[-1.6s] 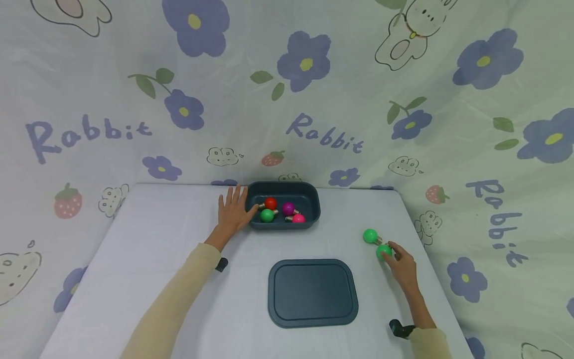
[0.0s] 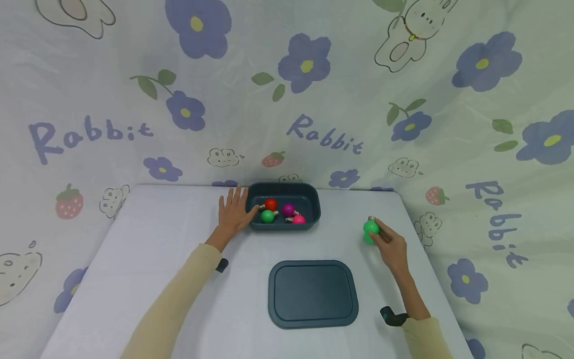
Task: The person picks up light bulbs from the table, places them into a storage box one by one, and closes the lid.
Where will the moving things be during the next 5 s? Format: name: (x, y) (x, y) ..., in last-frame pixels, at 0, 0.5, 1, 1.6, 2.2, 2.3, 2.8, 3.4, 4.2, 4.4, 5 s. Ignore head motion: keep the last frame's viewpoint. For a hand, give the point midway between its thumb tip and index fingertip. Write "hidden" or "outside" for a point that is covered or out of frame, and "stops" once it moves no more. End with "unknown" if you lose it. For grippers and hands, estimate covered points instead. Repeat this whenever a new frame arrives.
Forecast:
green light bulb: (371, 227) (348, 207) (315, 199) (301, 199) (301, 202) (300, 202) (300, 203) (307, 205) stops
right hand: (365, 228) (341, 207) (306, 198) (291, 198) (289, 201) (288, 201) (288, 202) (296, 199) (349, 211) (362, 217) (373, 237)

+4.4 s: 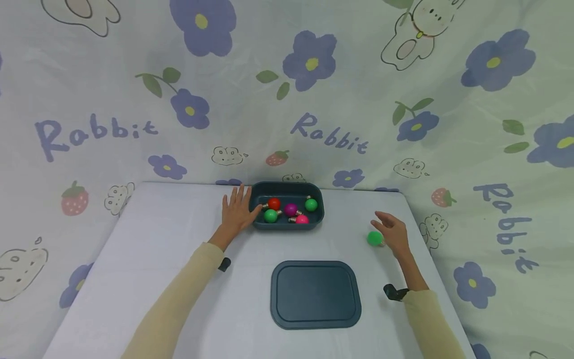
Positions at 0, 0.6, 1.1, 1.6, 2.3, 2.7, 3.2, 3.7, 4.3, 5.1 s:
green light bulb: (375, 238) (375, 238) (375, 239) (373, 238) (360, 220) (344, 204) (323, 193) (303, 191) (292, 192) (287, 195)
right hand: (366, 218) (377, 238) (373, 240) (369, 239) (354, 222) (338, 206) (317, 193) (296, 191) (284, 193) (278, 194)

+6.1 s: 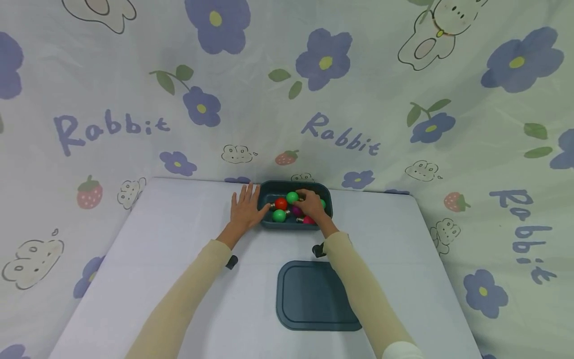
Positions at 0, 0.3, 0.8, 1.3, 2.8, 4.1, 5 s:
right hand: (285, 197) (285, 197) (286, 195) (291, 194) (337, 248) (355, 286) (356, 300)

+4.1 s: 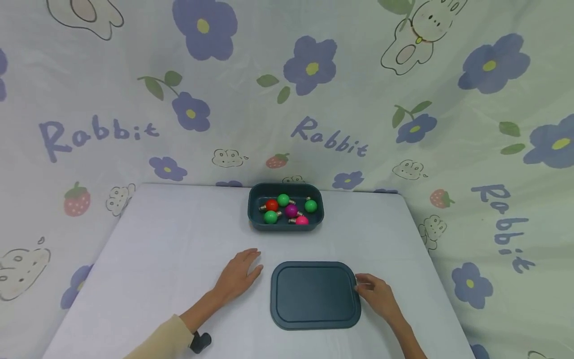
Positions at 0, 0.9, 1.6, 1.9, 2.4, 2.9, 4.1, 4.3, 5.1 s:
dark teal box lid: (316, 294) (315, 294) (309, 289) (310, 287) (304, 272) (297, 246) (285, 202) stops
left hand: (250, 261) (263, 298) (260, 290) (259, 286) (252, 273) (244, 246) (237, 201) stops
right hand: (347, 284) (348, 297) (344, 298) (344, 295) (338, 279) (331, 253) (314, 206) stops

